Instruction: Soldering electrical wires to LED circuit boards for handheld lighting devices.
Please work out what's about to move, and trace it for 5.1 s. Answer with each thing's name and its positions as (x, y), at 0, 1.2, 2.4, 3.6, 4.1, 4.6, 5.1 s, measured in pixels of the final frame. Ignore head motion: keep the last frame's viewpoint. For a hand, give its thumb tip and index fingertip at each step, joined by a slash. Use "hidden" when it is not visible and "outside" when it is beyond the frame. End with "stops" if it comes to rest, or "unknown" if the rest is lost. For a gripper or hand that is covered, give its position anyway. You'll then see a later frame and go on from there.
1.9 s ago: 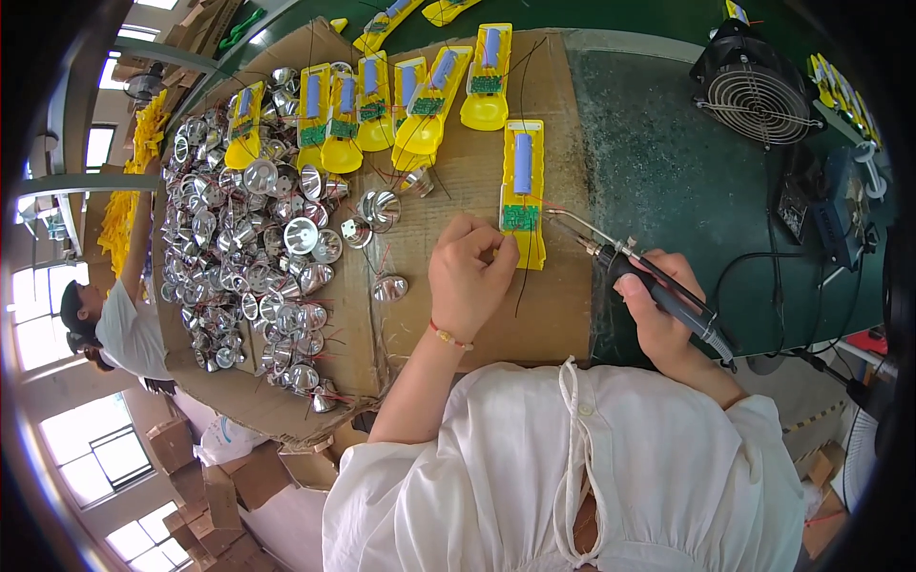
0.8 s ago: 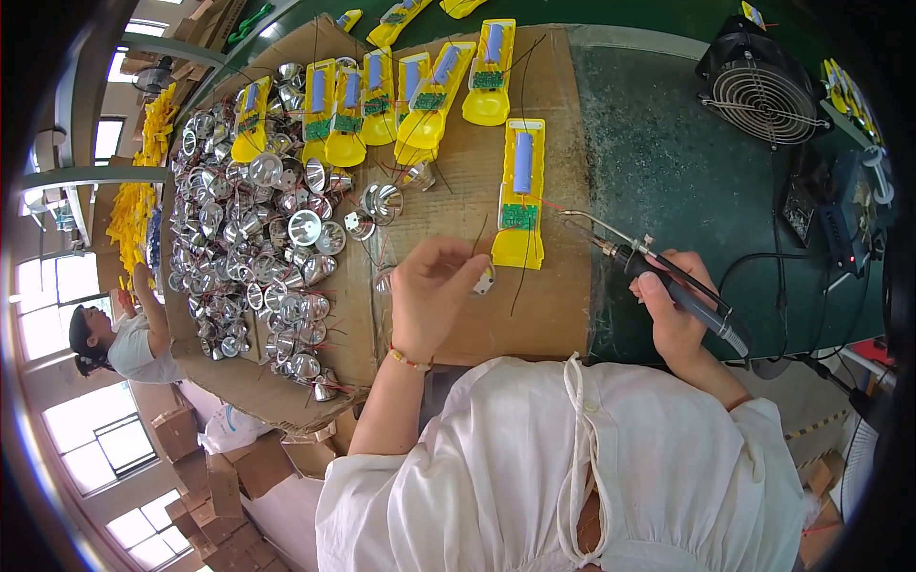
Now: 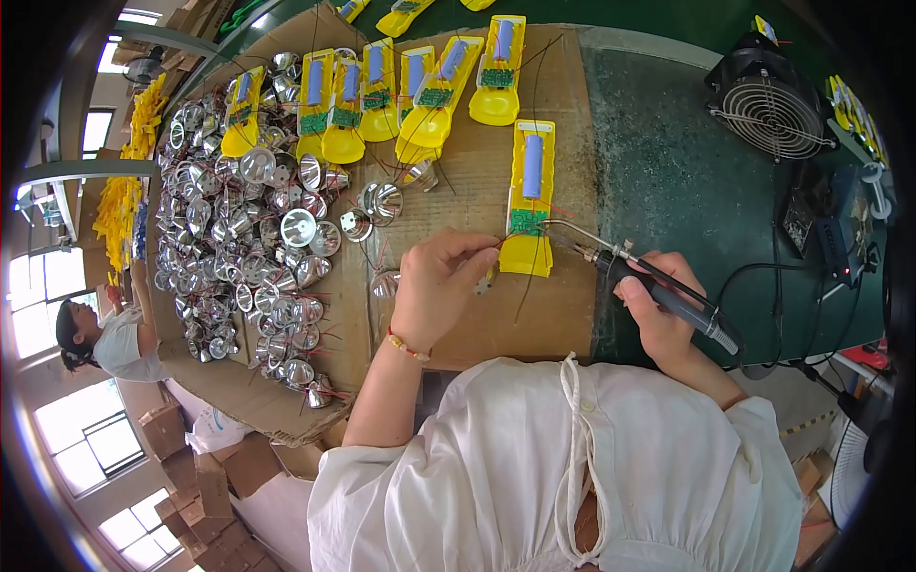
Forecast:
soldering iron with solder feeder: (658, 290) (652, 278) (692, 266) (699, 283) (684, 295) (653, 305) (653, 304)
silver LED reflector with wires: (482, 280) hidden (638, 2) stops
silver LED reflector with wires: (421, 174) (421, 174) hidden (477, 246) (480, 260) (484, 269) (489, 268)
left hand: (492, 254)/(486, 242) (515, 246)/(502, 253) outside (462, 271)/(471, 258) (478, 211)/(487, 216) (518, 257)/(511, 253) (522, 260)/(516, 259)
right hand: (622, 280)/(633, 264) (613, 264)/(621, 257) (670, 253)/(680, 250) (684, 267)/(687, 258) (667, 284)/(673, 275) (618, 292)/(630, 278) (621, 289)/(631, 281)

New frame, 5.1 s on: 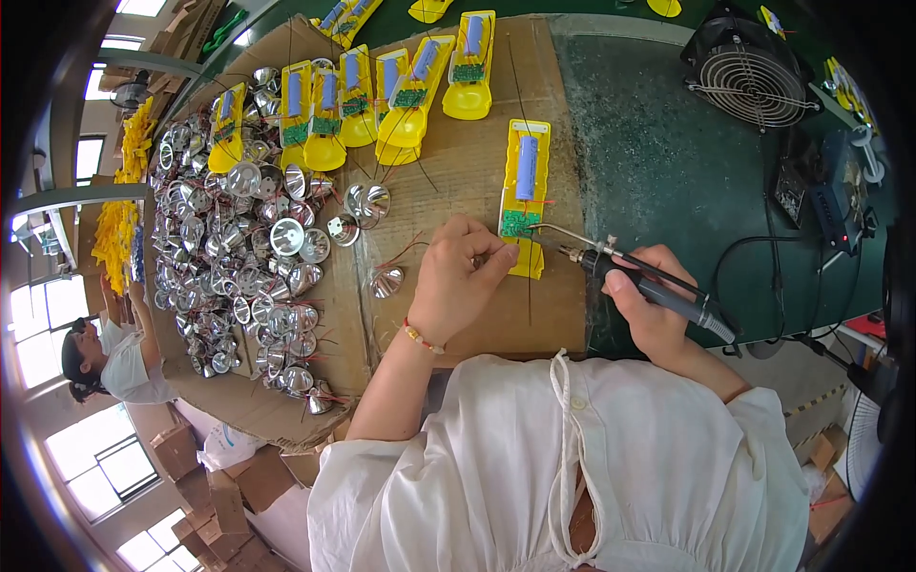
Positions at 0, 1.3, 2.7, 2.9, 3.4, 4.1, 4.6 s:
soldering iron with solder feeder: (647, 286) (644, 270) (697, 251) (708, 235) (706, 243) (651, 288) (635, 303)
yellow flashlight housing with circuit board: (469, 66) (469, 66) (474, 81) (516, 173) (525, 195) stops
silver LED reflector with wires: (478, 262) hidden (585, 4) stops
left hand: (511, 252)/(504, 251) (512, 239)/(499, 251) (504, 46)/(489, 25) (541, 130)/(517, 103) (387, 186)/(373, 186) (506, 244)/(499, 241) (508, 242)/(501, 243)
right hand: (612, 273)/(622, 263) (603, 257)/(611, 250) (678, 235)/(681, 230) (695, 224)/(693, 218) (691, 225)/(689, 218) (615, 278)/(625, 262) (601, 287)/(618, 273)

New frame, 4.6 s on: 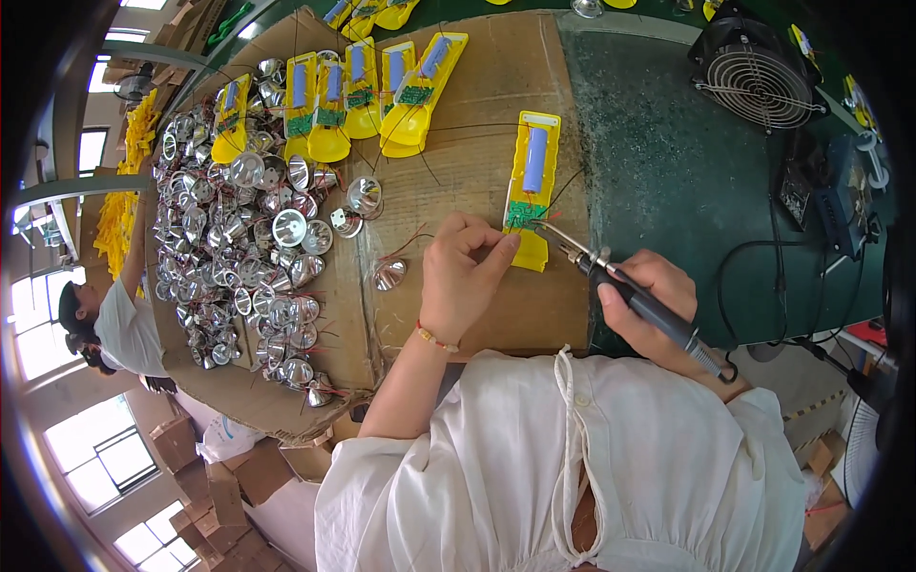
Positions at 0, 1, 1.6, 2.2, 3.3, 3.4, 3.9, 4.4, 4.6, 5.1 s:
soldering iron with solder feeder: (637, 300) (643, 274) (659, 276) (705, 255) (721, 243) (721, 246) (664, 281) stops
yellow flashlight housing with circuit board: (531, 190) (531, 190) (531, 190) outside outside outside outside outside hidden hidden
silver LED reflector with wires: hidden (485, 289) (490, 285) (593, 33) outside stops
left hand: (510, 237)/(503, 238) (510, 236)/(498, 240) (504, 238)/(498, 237) (571, 15)/(559, 22) (415, 232)/(401, 224) (410, 234)/(401, 227) (501, 215)/(498, 213) (516, 209)/(513, 210) (521, 215)/(518, 213) (523, 217)/(519, 218)
right hand: (604, 284)/(620, 270) (606, 258)/(614, 251) (627, 267)/(637, 250) (678, 241)/(688, 234) (707, 227)/(705, 217) (702, 229)/(701, 219) (629, 268)/(641, 256) (633, 256)/(641, 243) (632, 253)/(642, 244) (625, 254)/(635, 246)

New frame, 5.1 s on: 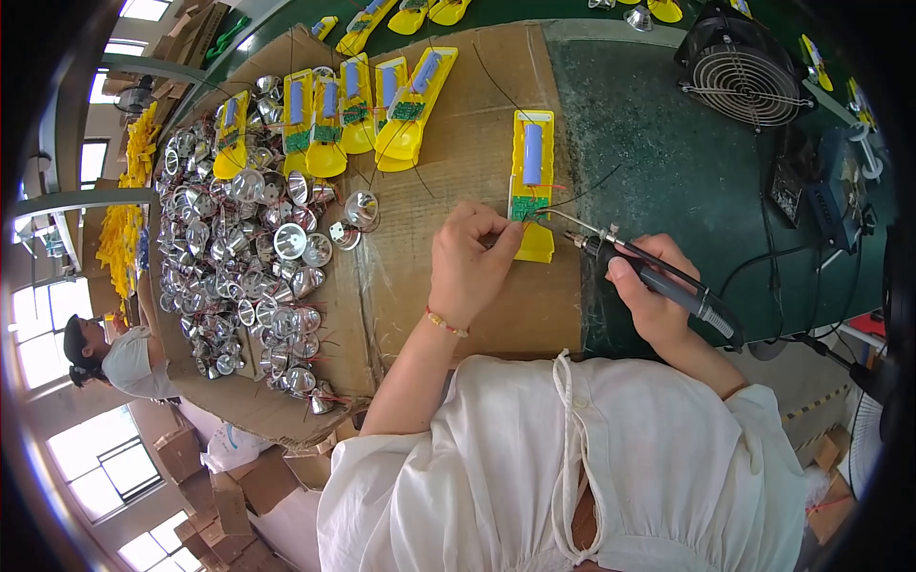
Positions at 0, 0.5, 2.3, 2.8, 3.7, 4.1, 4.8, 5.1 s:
soldering iron with solder feeder: (654, 277) (658, 274) (650, 259) (666, 263) (650, 264) (657, 264) (712, 244) (703, 246)
yellow flashlight housing with circuit board: (532, 186) (532, 186) (532, 186) (532, 186) (532, 186) (532, 186) (566, 86) outside
yellow flashlight housing with circuit board: (449, 10) (449, 10) (449, 10) (449, 10) (449, 10) (449, 10) (449, 10) outside
silver LED reflector with wires: hidden hidden (491, 270) (489, 269) (491, 269) (489, 269) (552, 168) (599, 13)
left hand: (516, 226)/(512, 228) (513, 225)/(510, 228) (516, 233)/(512, 235) (518, 231)/(513, 237) (518, 230)/(512, 238) (516, 231)/(510, 239) (534, 131)/(524, 143) outside
right hand: (615, 260)/(626, 251) (623, 257)/(631, 247) (613, 243)/(618, 235) (631, 245)/(634, 237) (609, 247)/(616, 240) (622, 247)/(629, 237) (693, 225)/(694, 221) (684, 228)/(686, 223)

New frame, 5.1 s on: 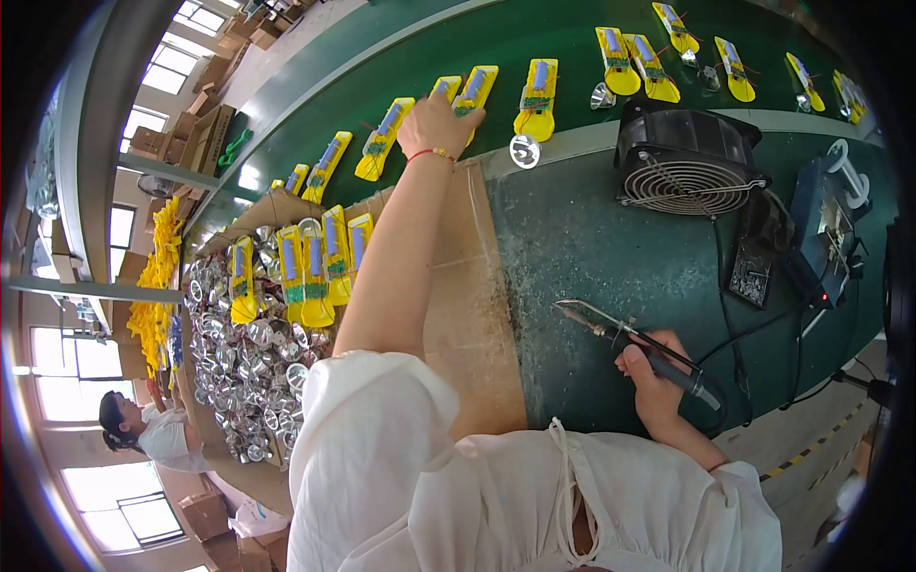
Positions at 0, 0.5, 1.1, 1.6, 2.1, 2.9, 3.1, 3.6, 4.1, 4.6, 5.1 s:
soldering iron with solder feeder: (651, 357) (653, 343) (663, 351) (594, 400) (583, 403) (581, 384) (579, 392) (604, 385) (645, 369) (639, 362) (633, 365)
yellow flashlight housing with circuit board: (472, 97) (448, 319) (474, 330) (474, 330) (474, 330) (474, 330) (474, 330) (474, 330) (474, 330) (518, 106) (538, 100)
yellow flashlight housing with circuit board: (384, 139) (384, 139) (384, 139) (384, 139) (384, 139) (384, 139) (384, 139) (384, 139) (384, 139) (384, 139) (429, 113)
silver LED reflector with wires: (351, 353) (351, 353) (355, 357) hidden hidden (473, 401) (476, 401) (474, 402) (472, 408) (494, 150) (511, 136)
left hand: (476, 111)/(449, 113) (501, 343)/(486, 365) (338, 344)/(340, 345) (474, 370)/(474, 370) (476, 364)/(475, 368) (477, 362)/(474, 372) (477, 360)/(474, 368) (477, 358)/(474, 372) (465, 364)/(460, 369) (498, 116)/(488, 123) (455, 139)/(451, 142)
right hand: (630, 346)/(635, 337) (641, 333)/(642, 326) (647, 334)/(647, 326) (561, 392)/(572, 380) (549, 396)/(561, 384) (547, 375)/(558, 368) (545, 382)/(558, 376) (576, 374)/(586, 361) (625, 357)/(632, 348) (609, 353)/(619, 345) (606, 357)/(618, 350)

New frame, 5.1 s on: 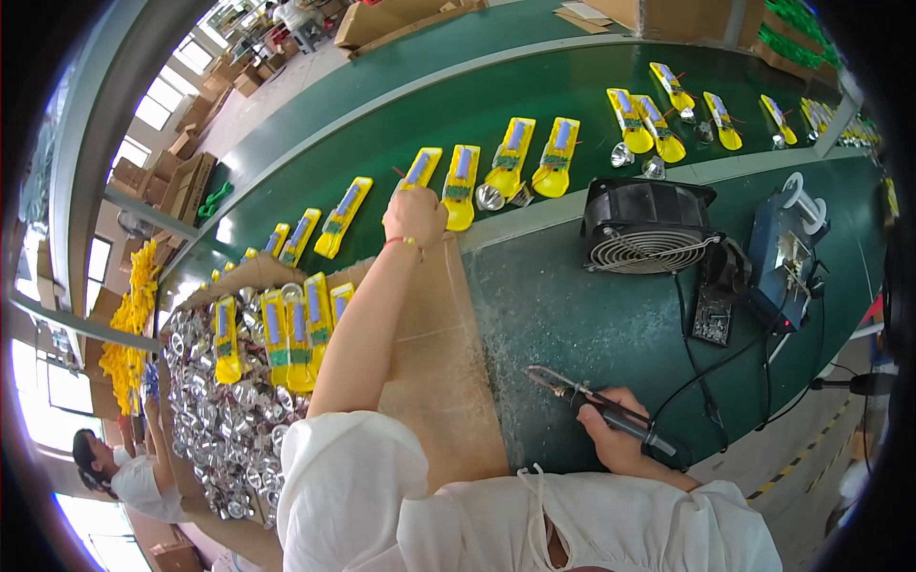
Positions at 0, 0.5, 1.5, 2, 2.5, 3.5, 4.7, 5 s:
soldering iron with solder feeder: (608, 410) (619, 390) (562, 442) (558, 439) (573, 449) (565, 446) (566, 447) (583, 444)
yellow flashlight housing with circuit board: (417, 179) (462, 381) stops
left hand: (439, 205)/(434, 207) (392, 418)/(389, 428) (453, 416)/(450, 420) (452, 414)/(449, 417) (451, 416)/(447, 420) (455, 420)/(447, 420) stops
right hand: (582, 406)/(594, 398) (600, 382)/(604, 372) (527, 435)/(539, 424) (523, 432)/(534, 424) (542, 441)/(552, 429) (532, 441)/(543, 426) (533, 441)/(544, 428) (556, 436)/(567, 421)

